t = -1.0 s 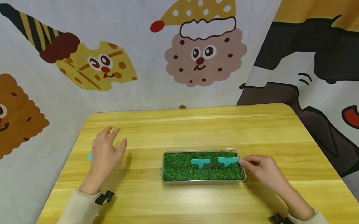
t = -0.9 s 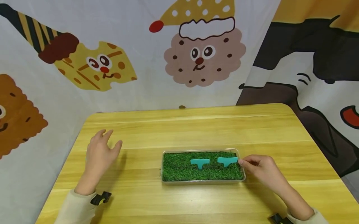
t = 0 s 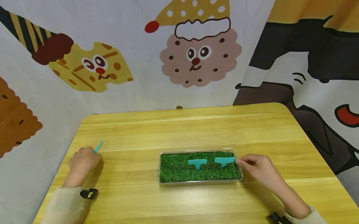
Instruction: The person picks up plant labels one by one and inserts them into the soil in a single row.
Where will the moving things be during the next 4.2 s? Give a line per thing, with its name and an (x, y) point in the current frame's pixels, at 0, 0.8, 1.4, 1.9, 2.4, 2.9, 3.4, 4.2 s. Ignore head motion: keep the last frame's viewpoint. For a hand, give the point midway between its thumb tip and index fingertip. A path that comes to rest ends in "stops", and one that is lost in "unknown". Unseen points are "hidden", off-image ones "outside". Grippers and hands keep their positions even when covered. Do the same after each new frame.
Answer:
teal T-shaped plant label: (96, 150) (104, 150) (108, 149) (109, 149) (106, 148) (105, 147) stops
left hand: (92, 159) (102, 153) (108, 150) (110, 150) (99, 145) (104, 149) (106, 151) (100, 145)

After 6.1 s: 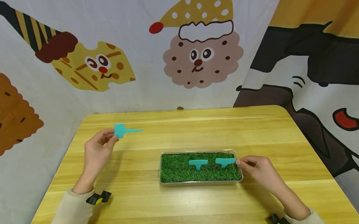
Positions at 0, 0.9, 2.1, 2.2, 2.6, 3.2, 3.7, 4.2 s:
teal T-shaped plant label: (122, 131) (141, 137) (163, 152) (164, 153) (168, 157) (171, 161) (172, 162) (174, 164)
left hand: (116, 134) (133, 140) (154, 154) (155, 154) (159, 158) (162, 161) (163, 162) (165, 163)

